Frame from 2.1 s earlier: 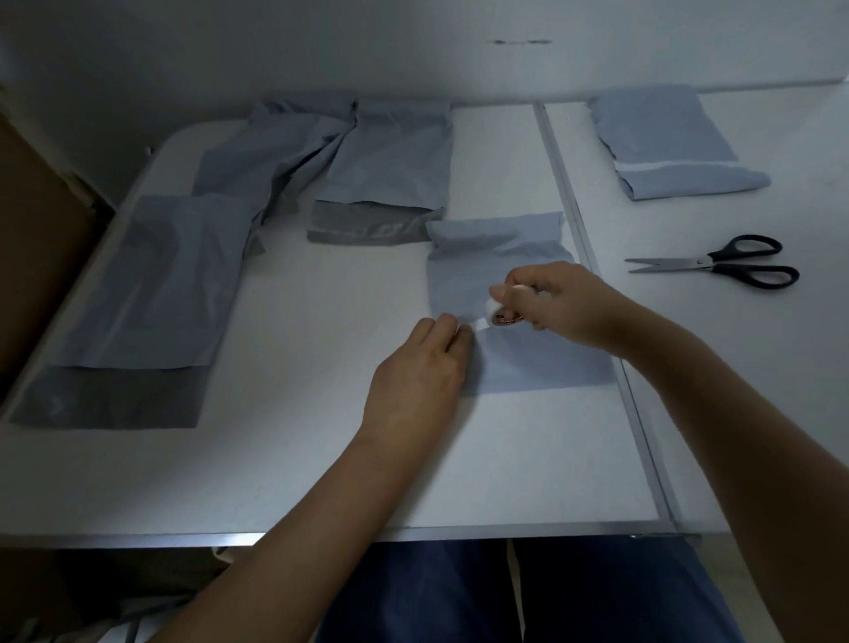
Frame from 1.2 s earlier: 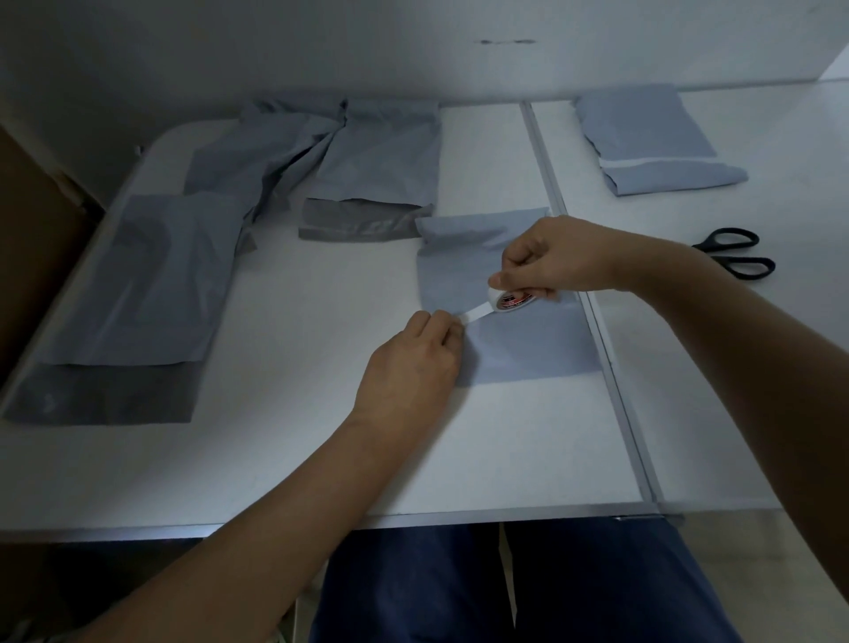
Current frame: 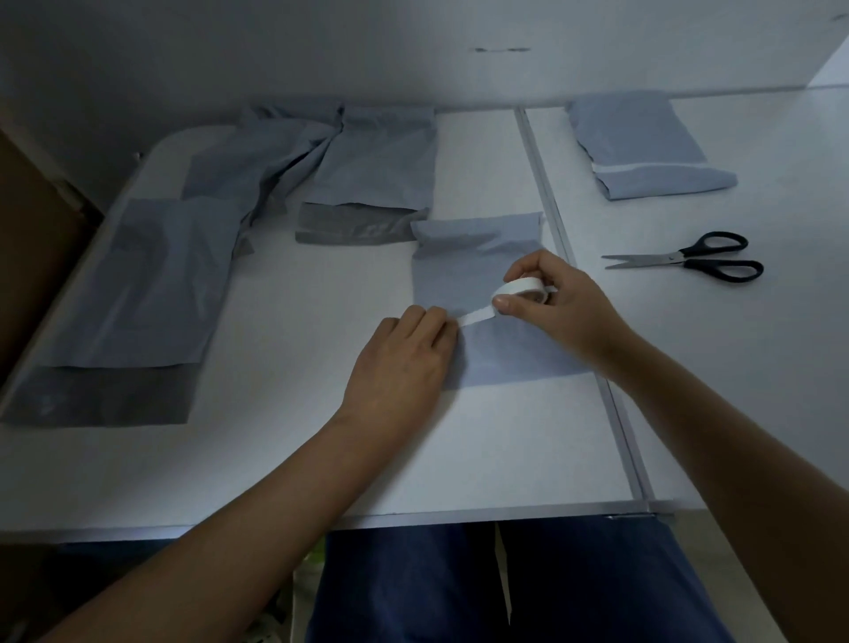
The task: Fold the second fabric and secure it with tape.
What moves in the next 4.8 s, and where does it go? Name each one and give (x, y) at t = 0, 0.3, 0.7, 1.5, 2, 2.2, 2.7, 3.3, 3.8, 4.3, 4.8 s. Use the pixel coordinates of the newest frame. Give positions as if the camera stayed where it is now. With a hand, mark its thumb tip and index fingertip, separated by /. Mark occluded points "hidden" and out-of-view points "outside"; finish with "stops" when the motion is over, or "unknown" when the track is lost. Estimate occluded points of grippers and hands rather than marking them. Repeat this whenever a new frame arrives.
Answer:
white tape roll: (520, 296) (522, 298) (522, 297) (511, 300) (523, 301) (535, 300) (546, 299) (542, 300) (547, 300) stops
left hand: (420, 356)/(435, 333) (419, 363)/(435, 336) (431, 355)/(448, 333) (450, 347)/(467, 331) (461, 346)/(470, 324) (462, 349)/(472, 321) (458, 350)/(479, 319) (475, 336)/(482, 336) (492, 341)/(502, 320) (500, 356)/(527, 324) (497, 359)/(532, 326)
right hand: (495, 302)/(510, 287) (507, 283)/(510, 292) (494, 294)/(506, 300) (498, 282)/(519, 308) (501, 283)/(527, 300) (511, 282)/(536, 298) (518, 289)/(548, 300) (529, 281)/(545, 305) (522, 283)/(539, 296) (521, 274)/(536, 287) (515, 279)/(534, 288)

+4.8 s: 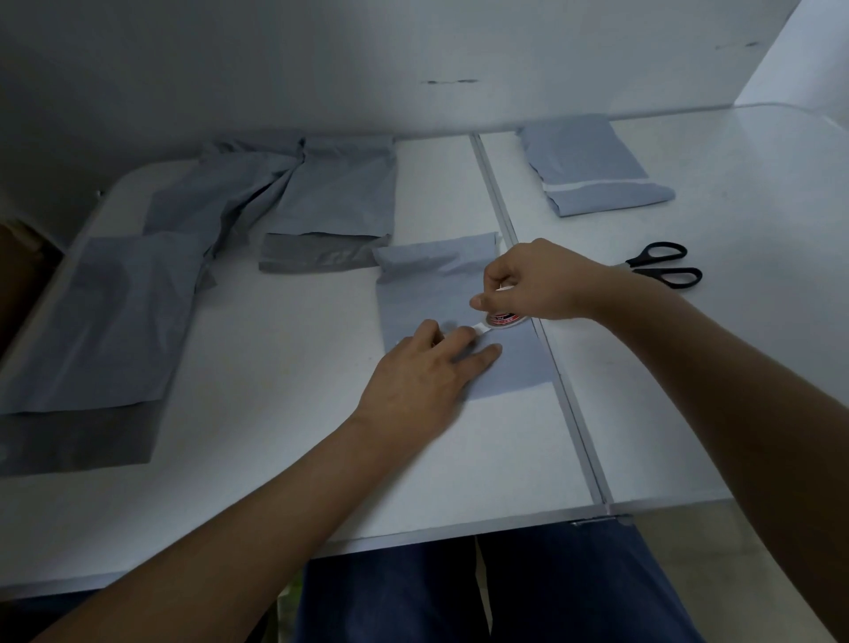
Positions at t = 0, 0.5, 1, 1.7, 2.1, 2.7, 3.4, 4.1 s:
white tape roll: (505, 312) (508, 319) (508, 319) (511, 322) (529, 320) (534, 319) (513, 329) (528, 333)
left hand: (460, 375)/(491, 342) (467, 368)/(490, 340) (467, 360)/(471, 336) (468, 364)/(469, 335) (466, 366)/(466, 334) (480, 363)/(489, 321) (463, 359)/(467, 342) (465, 364)/(469, 338)
right hand: (470, 298)/(489, 305) (478, 308)/(496, 315) (481, 309)/(498, 316) (488, 296)/(535, 314) (506, 293)/(554, 310) (504, 295)/(544, 318) (488, 299)/(517, 327) (500, 312)/(540, 329)

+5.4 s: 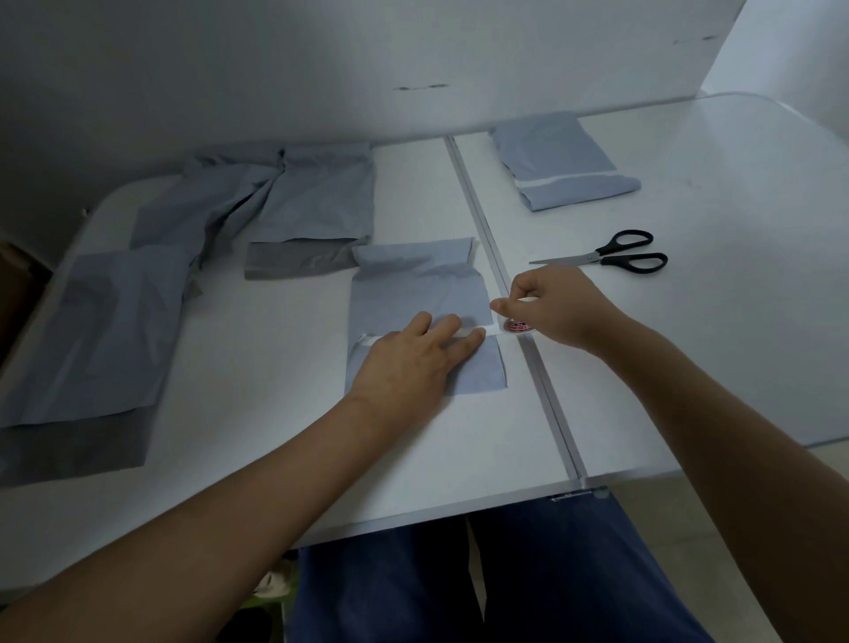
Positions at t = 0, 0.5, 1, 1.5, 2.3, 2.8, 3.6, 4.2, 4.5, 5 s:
white tape roll: (517, 323) (518, 320) (521, 318) (528, 312) (525, 316) (519, 310) (502, 307) (513, 303) (518, 307) (522, 306)
black-handled scissors: (601, 256) (601, 256) (601, 256) (601, 256) (604, 261) (600, 292) (573, 387) (546, 386) (542, 382) (539, 381)
left hand: (452, 360)/(483, 311) (457, 358)/(493, 313) (448, 344)/(493, 307) (525, 327)/(520, 320) (520, 316)/(519, 318) (510, 309)/(507, 312) (494, 298)/(492, 303) (506, 294)/(503, 295) (517, 297)/(511, 299) (520, 298)/(510, 300)
right hand: (494, 300)/(522, 317) (493, 305)/(522, 318) (502, 293)/(518, 316) (583, 273)/(568, 269) (632, 275)/(631, 269) (606, 308)/(637, 315) (558, 406)/(584, 414) (536, 406)/(563, 410) (537, 400)/(561, 408) (526, 396)/(553, 405)

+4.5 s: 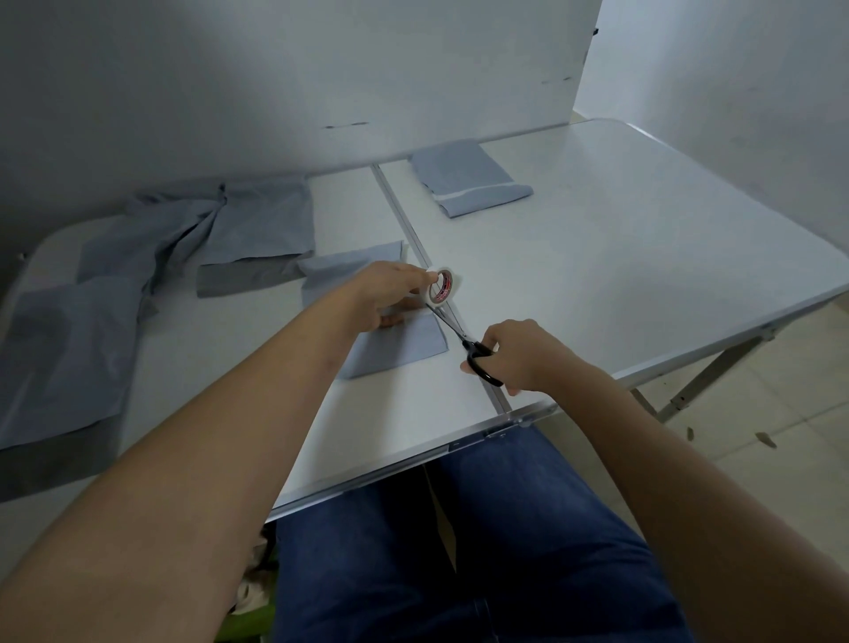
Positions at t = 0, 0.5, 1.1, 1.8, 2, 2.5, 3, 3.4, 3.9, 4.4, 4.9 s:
white tape roll: (440, 286) (444, 286) (433, 273) (482, 299) stops
black-handled scissors: (468, 345) (467, 345) (480, 332) (530, 275) stops
gray fabric pouch: (374, 312) (374, 312) (374, 312) (374, 312) (374, 312) (367, 310) (366, 311) (365, 311) (364, 306) (364, 298) (361, 269)
left hand: (439, 278)/(435, 282) (442, 280)/(436, 285) (429, 269)/(426, 272) (468, 298)/(478, 285) (381, 301)/(394, 286) (376, 349)/(373, 315) (344, 359)/(319, 326) (352, 352)/(326, 312) (360, 349)/(361, 328) (359, 355)/(354, 315) (306, 290)/(307, 302)
right hand: (465, 357)/(487, 364) (456, 356)/(481, 363) (472, 347)/(495, 355) (565, 287)/(553, 273) (501, 312)/(468, 291) (393, 347)/(407, 321) (393, 349)/(416, 310) (381, 345)/(390, 308) (385, 343)/(403, 303) (439, 316)/(418, 309) (432, 283)/(421, 280)

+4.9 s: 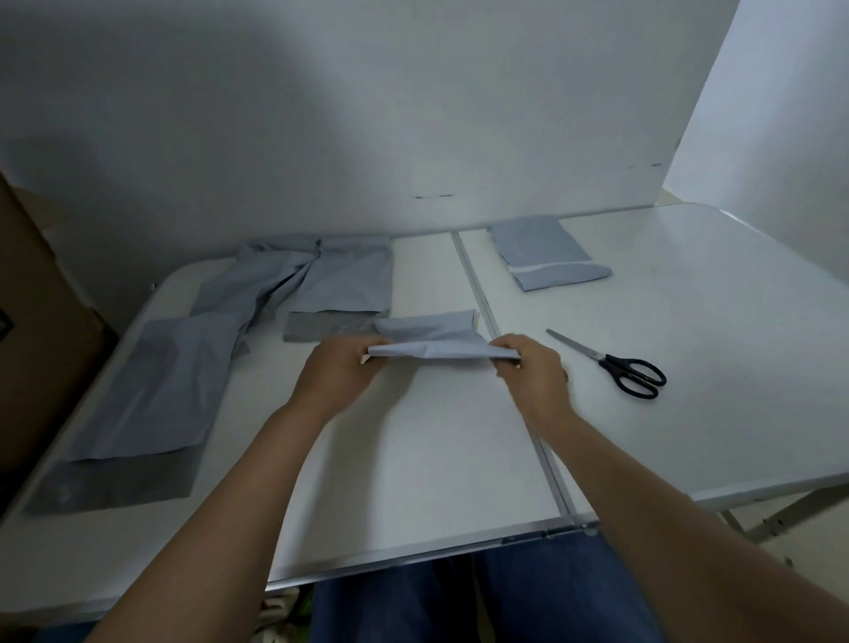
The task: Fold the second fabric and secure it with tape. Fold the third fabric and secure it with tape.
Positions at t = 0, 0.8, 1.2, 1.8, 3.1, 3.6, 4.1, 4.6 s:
gray fabric pouch: (435, 338) (550, 176) (561, 266) (566, 275) stops
gray fabric pouch: (345, 286) (345, 286) (345, 286) (345, 286) (373, 308) (391, 351) (409, 394) (410, 403)
left hand: (382, 352)/(381, 362) (506, 165)/(509, 161) (528, 300)/(542, 288) (527, 306)/(545, 285) (400, 361)/(404, 344) (382, 385)/(386, 367) (365, 366)/(375, 348) (365, 360)/(348, 337)
right hand: (502, 359)/(492, 354) (594, 176)/(594, 172) (616, 276)/(604, 277) (560, 279)/(562, 266) (417, 340)/(409, 313) (428, 398)/(424, 374) (418, 372)/(403, 361) (399, 351)/(407, 334)

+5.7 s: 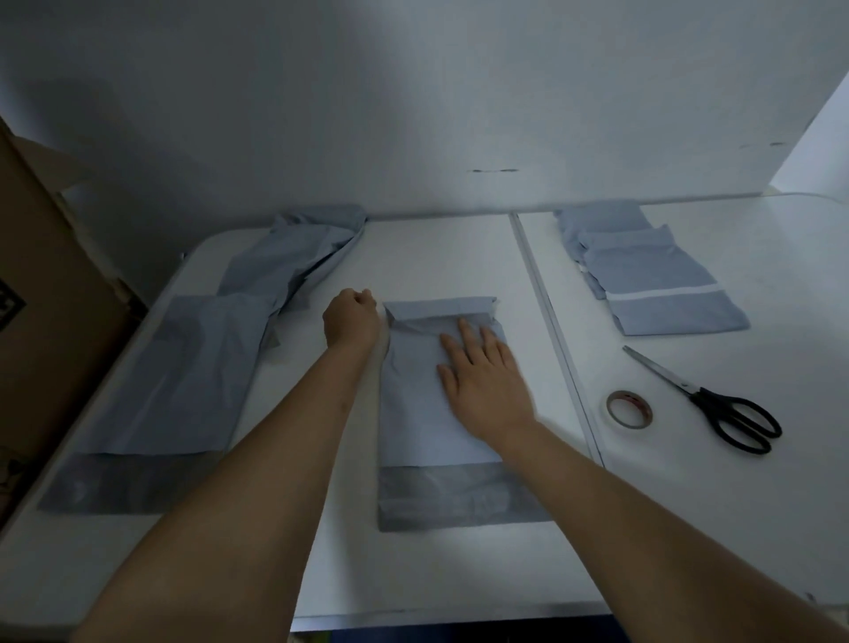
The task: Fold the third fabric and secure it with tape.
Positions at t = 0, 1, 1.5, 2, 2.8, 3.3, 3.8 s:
gray fabric pouch: (454, 411) (455, 405) (454, 387) (459, 400) (459, 402) (459, 402) (465, 409)
left hand: (363, 292)/(369, 309) (411, 490)/(415, 468) (412, 436)/(405, 430) (393, 433)/(402, 439) (402, 434)/(389, 422) (401, 436)/(383, 421) (402, 441)/(389, 429)
right hand: (443, 364)/(448, 334) (577, 461)/(513, 450) (516, 427)/(532, 442) (530, 427)/(546, 462) (531, 427)/(537, 401) (518, 449)/(501, 412) (438, 542)/(449, 459)

